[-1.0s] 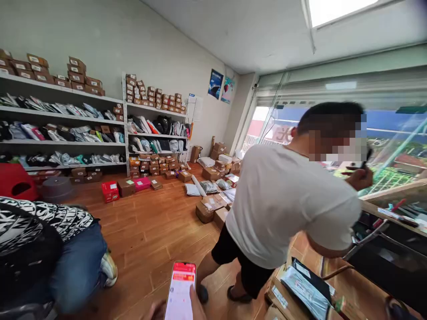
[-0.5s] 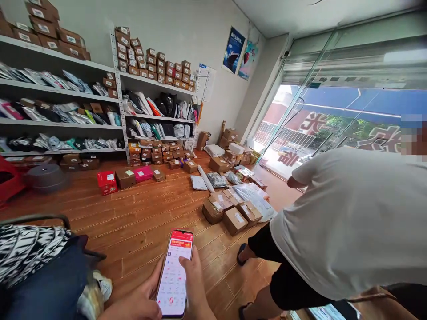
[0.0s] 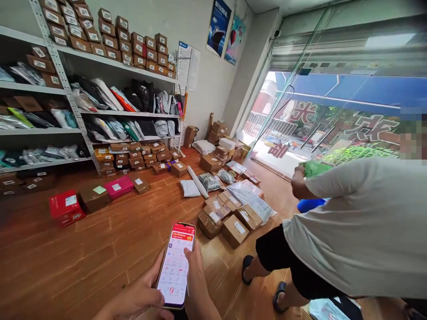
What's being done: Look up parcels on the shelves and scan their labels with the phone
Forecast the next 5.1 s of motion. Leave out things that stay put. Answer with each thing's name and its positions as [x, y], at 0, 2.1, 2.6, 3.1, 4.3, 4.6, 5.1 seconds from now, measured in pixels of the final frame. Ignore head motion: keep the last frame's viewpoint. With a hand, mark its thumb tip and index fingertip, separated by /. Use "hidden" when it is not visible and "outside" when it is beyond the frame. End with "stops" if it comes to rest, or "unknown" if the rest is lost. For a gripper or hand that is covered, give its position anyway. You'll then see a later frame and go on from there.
smartphone: [176, 266] [178, 151] [179, 150] stops
left hand: [161, 305]/[165, 245] [171, 153]/[175, 152] [173, 151]/[173, 150] stops
right hand: [185, 246]/[184, 238] [182, 145]/[180, 146] [183, 144]/[180, 147] [181, 147]/[182, 146] [185, 146]/[184, 145] [185, 145]/[184, 145] [188, 143]/[184, 144]

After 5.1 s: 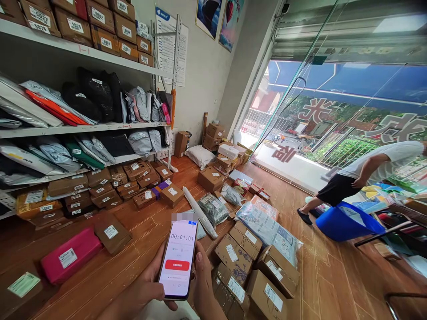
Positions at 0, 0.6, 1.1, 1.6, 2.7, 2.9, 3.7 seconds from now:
smartphone: [178, 260] [178, 259] [178, 259] [178, 256] [177, 252] [176, 250] [176, 246]
left hand: [163, 298]/[160, 239] [167, 295]/[166, 236] [167, 294]/[168, 235] [162, 289]/[163, 241] [161, 284]/[161, 236] [160, 279]/[163, 235] [161, 276]/[166, 233]
right hand: [199, 251]/[184, 239] [198, 251]/[185, 238] [198, 250]/[185, 239] [186, 252]/[183, 238] [186, 250]/[186, 233] [186, 260]/[192, 231] [183, 251]/[178, 231]

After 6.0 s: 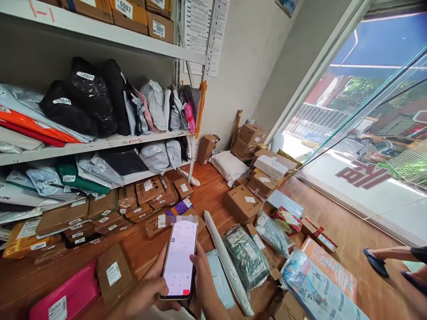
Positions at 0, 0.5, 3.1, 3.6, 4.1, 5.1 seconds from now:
smartphone: [179, 259] [200, 213] hidden hidden [200, 154] [194, 153]
black plastic mailer bag: hidden hidden hidden hidden [185, 152] [188, 142]
left hand: [165, 290]/[165, 241] [195, 227]/[185, 205] [191, 144]/[190, 142] [189, 146]/[187, 147] [181, 145]/[177, 146] [189, 142]/[186, 138]
right hand: [189, 256]/[184, 238] [205, 215]/[201, 201] unknown

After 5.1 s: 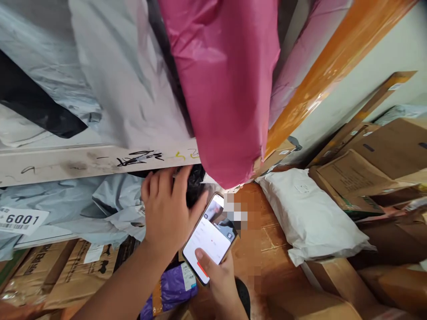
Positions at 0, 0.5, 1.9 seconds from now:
smartphone: [209, 238] [209, 234] [222, 278]
black plastic mailer bag: [194, 185] [178, 192] [142, 180]
left hand: [198, 186]/[189, 166] [172, 199]/[170, 182] [170, 190]/[173, 175]
right hand: [195, 250]/[199, 229] [201, 231]/[206, 212] [236, 270]/[226, 253]

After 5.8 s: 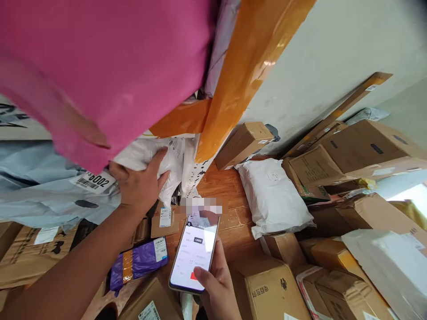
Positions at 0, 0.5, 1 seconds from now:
smartphone: [195, 250] [175, 267] [159, 279]
small white plastic mailer bag: [160, 164] [154, 175] [154, 175]
left hand: [168, 170]/[156, 150] [157, 261]/[168, 242] [145, 285]/[151, 257]
right hand: [197, 265]/[204, 233] [176, 261]/[182, 240] [169, 276]/[168, 250]

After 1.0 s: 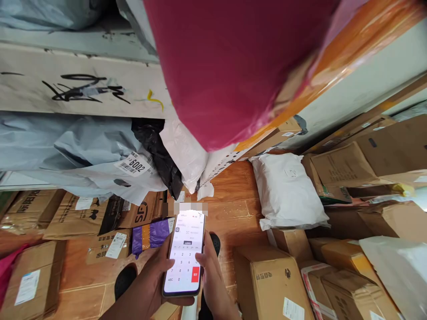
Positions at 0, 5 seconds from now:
smartphone: [185, 252] [145, 317]
left hand: [176, 255]/[175, 233] [154, 269]/[154, 258]
right hand: [195, 251]/[192, 230] outside/[152, 305]

